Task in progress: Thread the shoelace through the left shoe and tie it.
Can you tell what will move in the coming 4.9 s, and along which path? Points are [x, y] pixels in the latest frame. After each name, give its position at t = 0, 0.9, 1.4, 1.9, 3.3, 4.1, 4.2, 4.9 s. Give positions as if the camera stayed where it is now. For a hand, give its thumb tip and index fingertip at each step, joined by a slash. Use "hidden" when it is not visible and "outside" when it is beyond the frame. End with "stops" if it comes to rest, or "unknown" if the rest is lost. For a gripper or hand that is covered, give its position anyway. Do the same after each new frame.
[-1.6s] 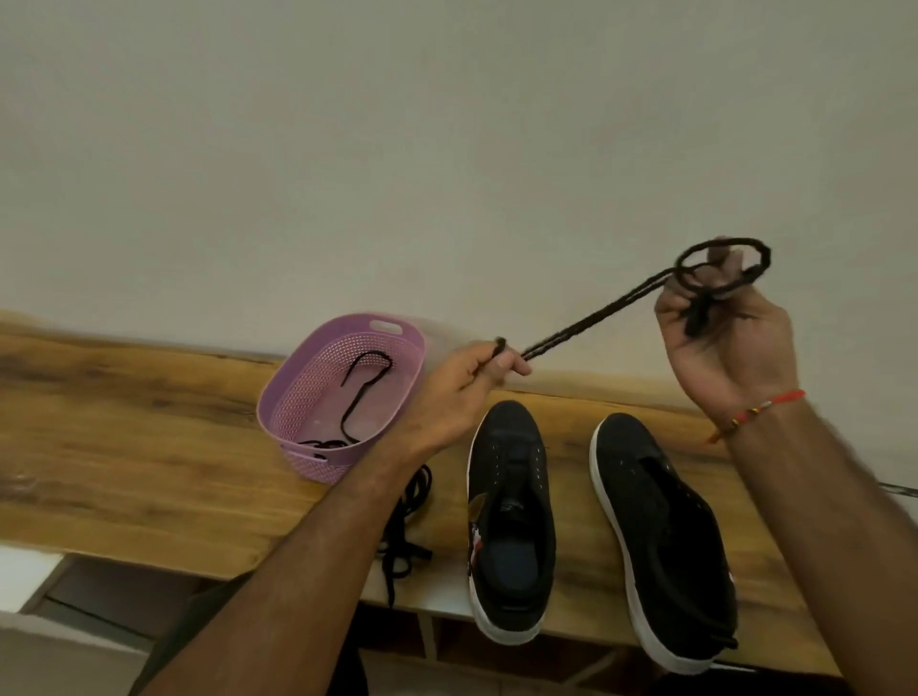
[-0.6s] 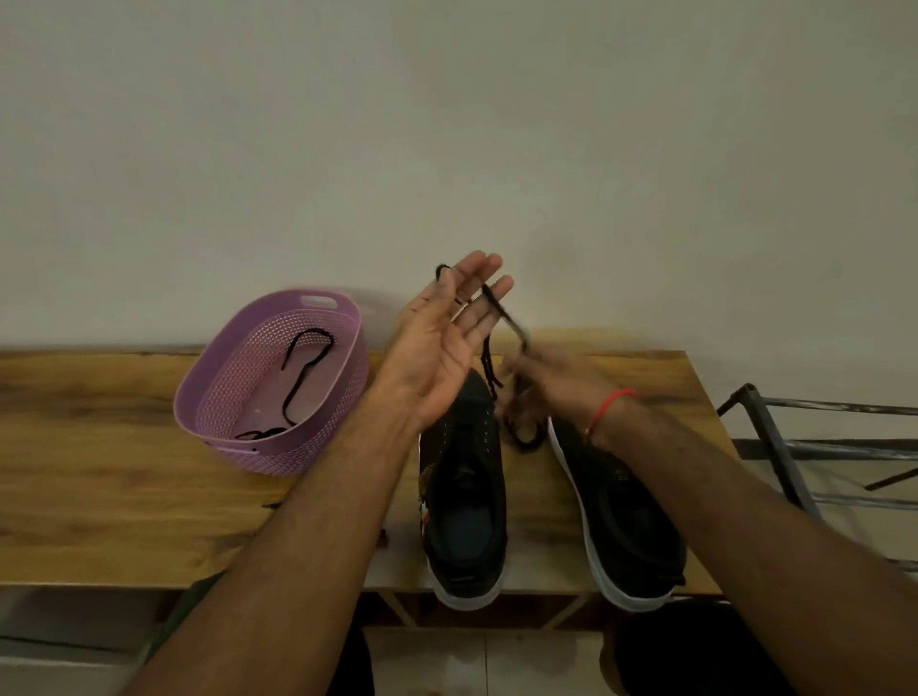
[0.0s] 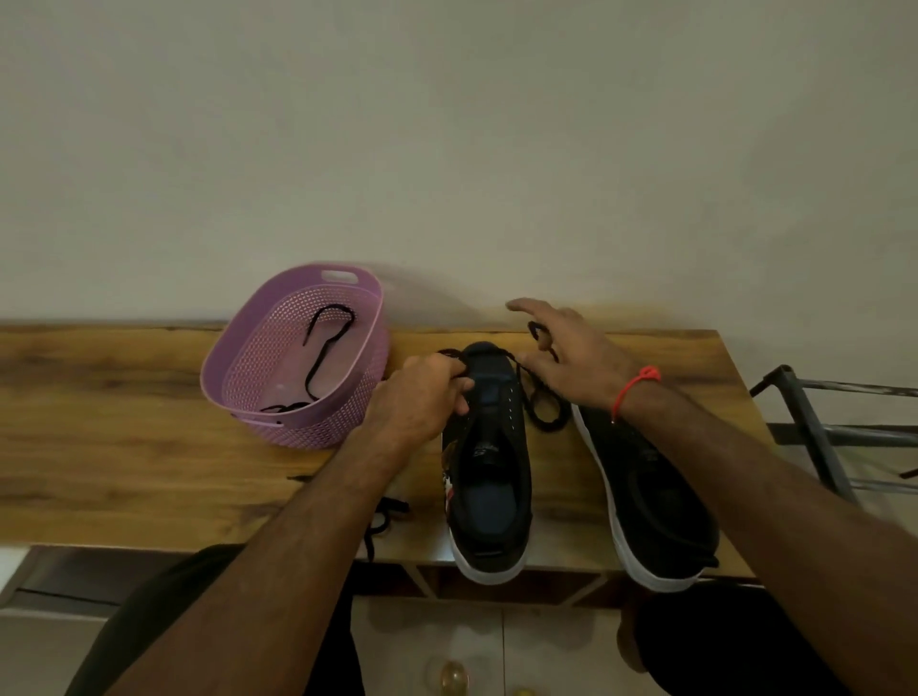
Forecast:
black shoelace: [542, 402] [542, 411] [524, 373] [531, 374] [533, 377] [531, 377] stops
black left sneaker with white sole: [488, 462] [493, 478] [494, 497] stops
left hand: [470, 377]/[474, 391] [474, 408]/[471, 404] [462, 421]/[461, 447] [449, 435]/[463, 435] [449, 436]/[466, 437] [454, 429]/[469, 432] [455, 419]/[468, 428] [418, 348]/[423, 359]
right hand: [517, 350]/[508, 300] [516, 373]/[507, 366] [491, 416]/[480, 406] [485, 418]/[480, 419] [470, 429]/[469, 428] [469, 424]/[471, 418] [470, 425]/[471, 421] [477, 429]/[455, 400]

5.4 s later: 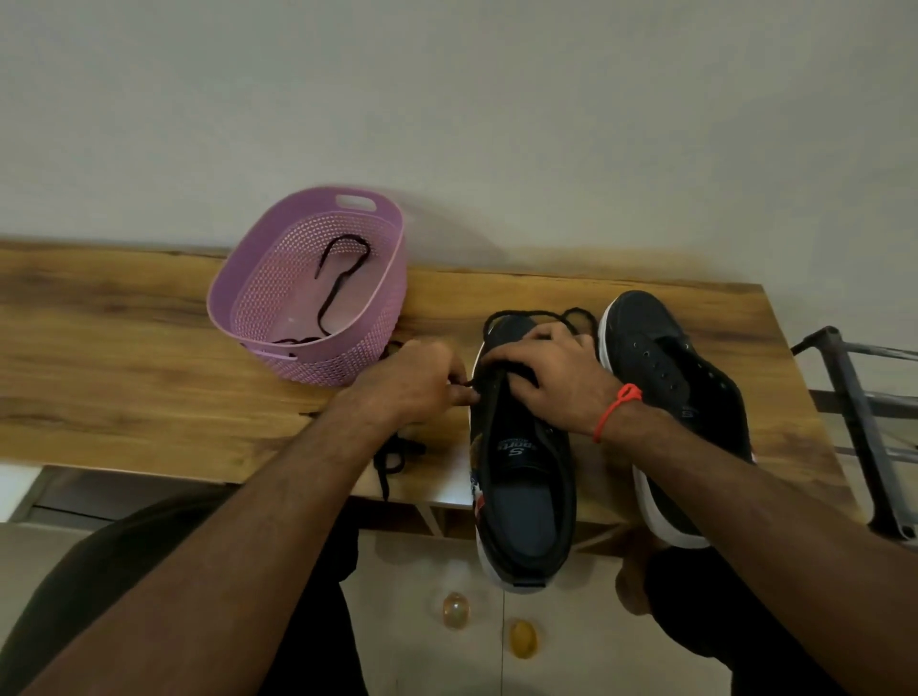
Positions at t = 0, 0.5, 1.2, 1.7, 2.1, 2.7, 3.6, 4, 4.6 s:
black shoelace: [524, 316] [444, 357] [570, 361] [535, 314] [519, 272] [561, 344] [559, 350] [560, 349] [572, 361]
left hand: [480, 389]/[466, 396] [362, 196]/[382, 208] [455, 271]/[432, 324] [520, 252]/[529, 254] [354, 181]/[332, 146] [536, 291]/[535, 277] [557, 382]/[550, 370] [556, 378]/[552, 365] [533, 386]/[521, 335]
right hand: [506, 369]/[477, 349] [508, 373]/[480, 352] [570, 253]/[560, 245] [527, 317]/[533, 329] [568, 273]/[554, 277] [562, 322]/[565, 309] [574, 387]/[550, 396] [568, 377]/[548, 391] [662, 289]/[653, 290]

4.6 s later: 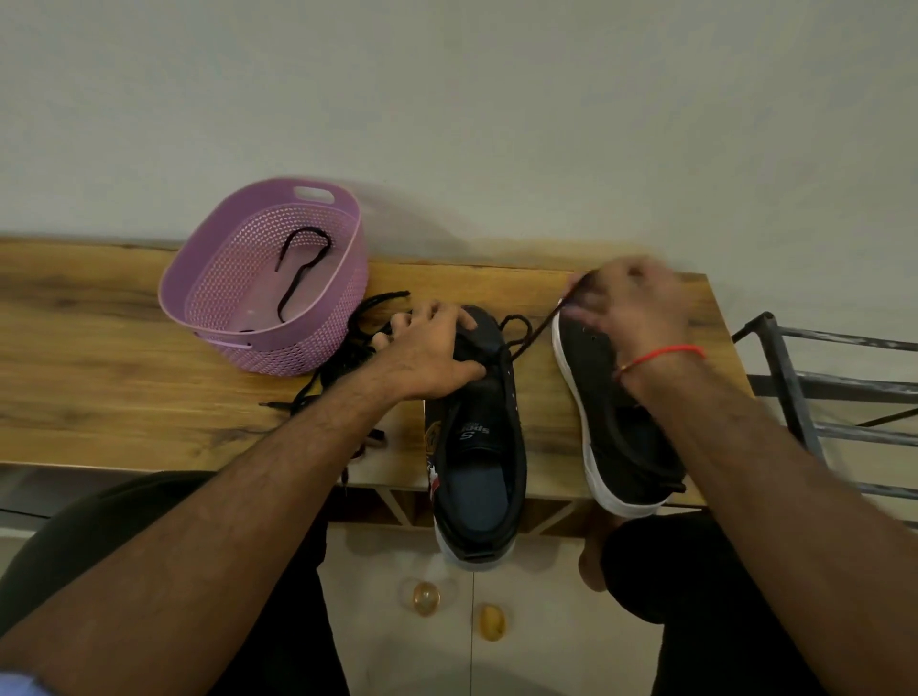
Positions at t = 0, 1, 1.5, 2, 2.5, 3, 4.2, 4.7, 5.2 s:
black shoelace: [522, 342] [507, 351] [474, 368] [476, 367] [478, 352] [449, 293] [421, 413] [459, 312] [490, 295]
black left sneaker with white sole: [475, 435] [473, 433] [473, 433] [473, 433] [473, 433] [473, 433] [475, 430] [468, 410] [474, 409]
left hand: [486, 367]/[476, 319] [414, 352]/[403, 338] [402, 351]/[389, 345] [426, 351]/[411, 348] [448, 296]/[447, 305] [448, 48]/[488, 106] [441, 332]/[429, 322] [470, 374]/[443, 338] [476, 378]/[448, 335]
right hand: [603, 271]/[594, 272] [617, 325]/[626, 313] [578, 343]/[586, 342] [527, 337]/[545, 348] [505, 316]/[503, 326] [565, 83]/[534, 122] [481, 327]/[479, 315] [487, 277]/[472, 297] [539, 245]/[525, 263]

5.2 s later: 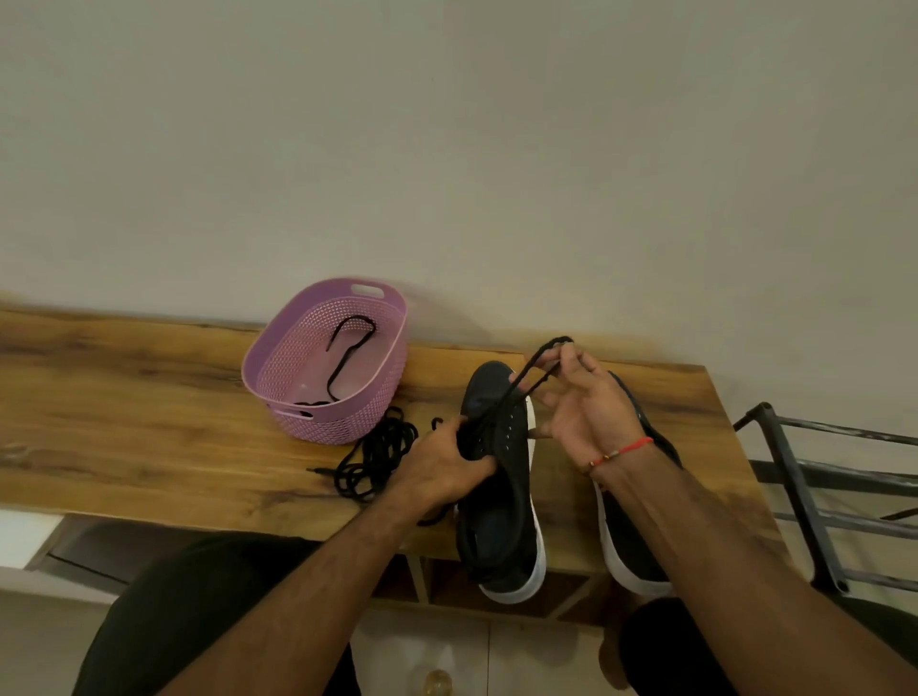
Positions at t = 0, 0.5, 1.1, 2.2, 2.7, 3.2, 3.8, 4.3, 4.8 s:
black shoelace: [516, 385] [504, 395] [494, 410] [529, 468] [501, 423] [506, 419] [506, 422] [512, 421] [530, 444]
black left sneaker with white sole: [499, 482] [525, 486] stops
left hand: [501, 454]/[477, 414] [479, 413]/[460, 397] [466, 7]/[509, 23] outside [476, 393]/[478, 403] [476, 401]/[478, 416] [477, 403]/[479, 416] [474, 379]/[483, 366] [489, 232]/[492, 223]
right hand: [556, 346]/[545, 360] [553, 332]/[537, 349] [677, 7]/[609, 43] outside/[608, 23] [529, 393]/[523, 399] [532, 424]/[534, 424] [556, 386]/[554, 404] [566, 354]/[550, 380] [608, 209]/[600, 226]

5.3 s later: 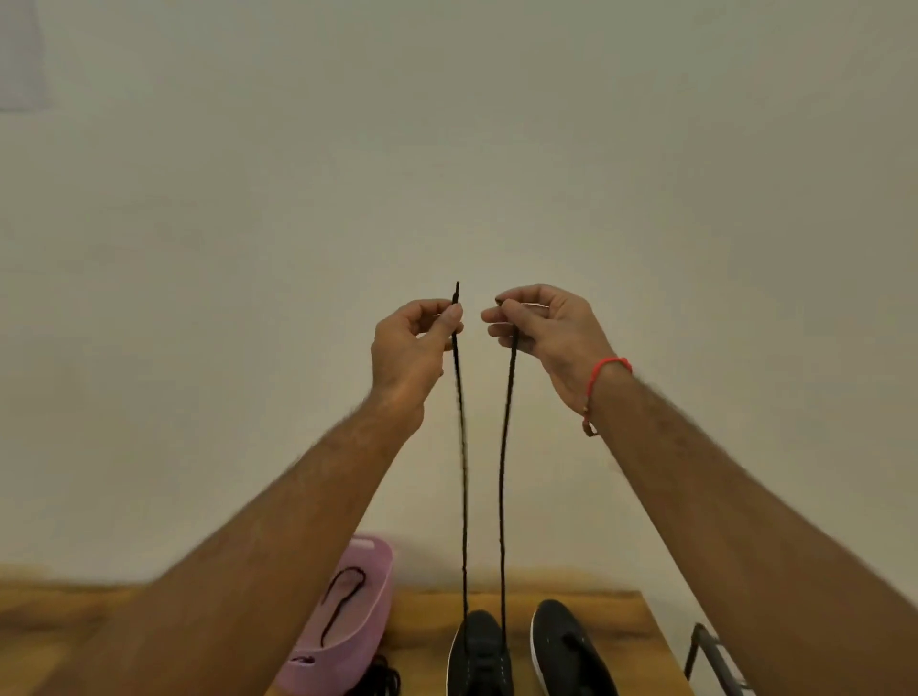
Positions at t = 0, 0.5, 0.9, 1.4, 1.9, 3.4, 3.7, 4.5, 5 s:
black shoelace: [466, 502] [470, 475] [468, 476] [478, 642] [515, 665] [439, 680] [438, 685] [438, 674] [436, 654]
black left sneaker with white sole: [479, 663] [479, 663] [479, 663] [479, 663] [479, 663] [476, 654] [476, 660] [476, 674] [481, 684]
left hand: [456, 304]/[454, 303] [475, 269]/[468, 269] [466, 278]/[461, 279] [418, 508]/[422, 508] [491, 620]/[465, 635] [459, 642]/[462, 652] [456, 656]/[461, 657] [459, 654]/[458, 653] [425, 571]/[435, 591]
right hand: [507, 306]/[499, 303] [483, 261]/[482, 263] [492, 272]/[486, 274] [511, 502]/[511, 496] [492, 614]/[491, 611] [465, 654]/[471, 648] [464, 653]/[470, 646] [481, 657]/[473, 630] [482, 660]/[473, 633]

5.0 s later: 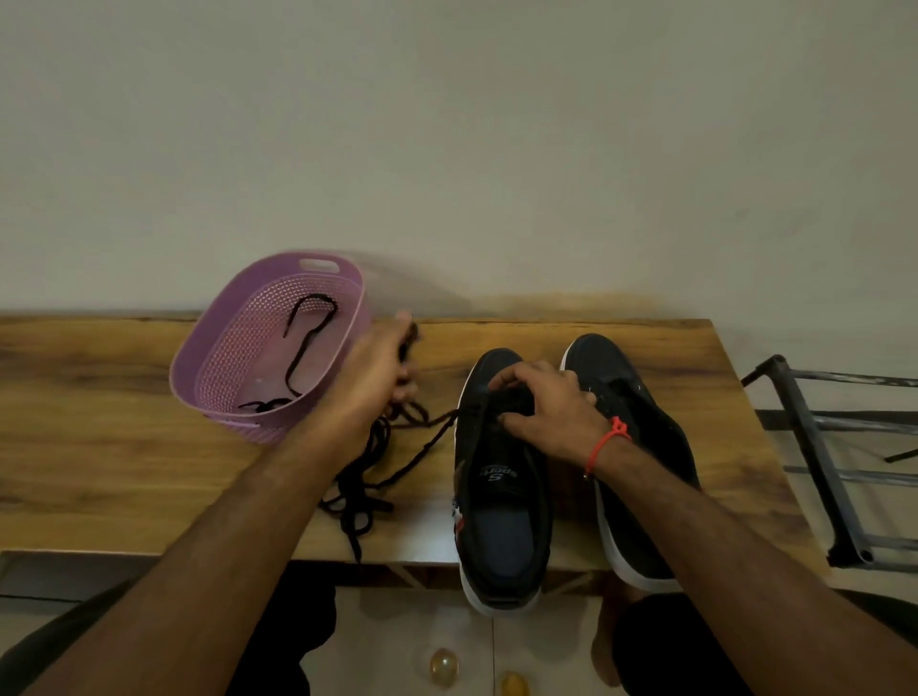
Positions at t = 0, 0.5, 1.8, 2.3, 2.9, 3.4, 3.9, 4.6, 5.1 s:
black shoelace: [430, 420] [445, 378] [414, 467] [414, 469] [467, 359] [459, 372] [520, 387] [518, 379] [530, 403]
left hand: [407, 310]/[426, 337] [398, 292]/[407, 297] [429, 329]/[448, 327] [412, 300]/[428, 297] [340, 128]/[391, 105] [463, 324]/[472, 314] [518, 403]/[517, 406] [527, 406]/[525, 405] [503, 424]/[472, 364]
right hand: [499, 416]/[486, 385] [499, 412]/[486, 384] [489, 413]/[483, 389] [484, 415]/[481, 394] [439, 388]/[441, 398] [519, 355]/[532, 296] [533, 413]/[536, 425] [541, 404]/[531, 411] [640, 298]/[638, 295]

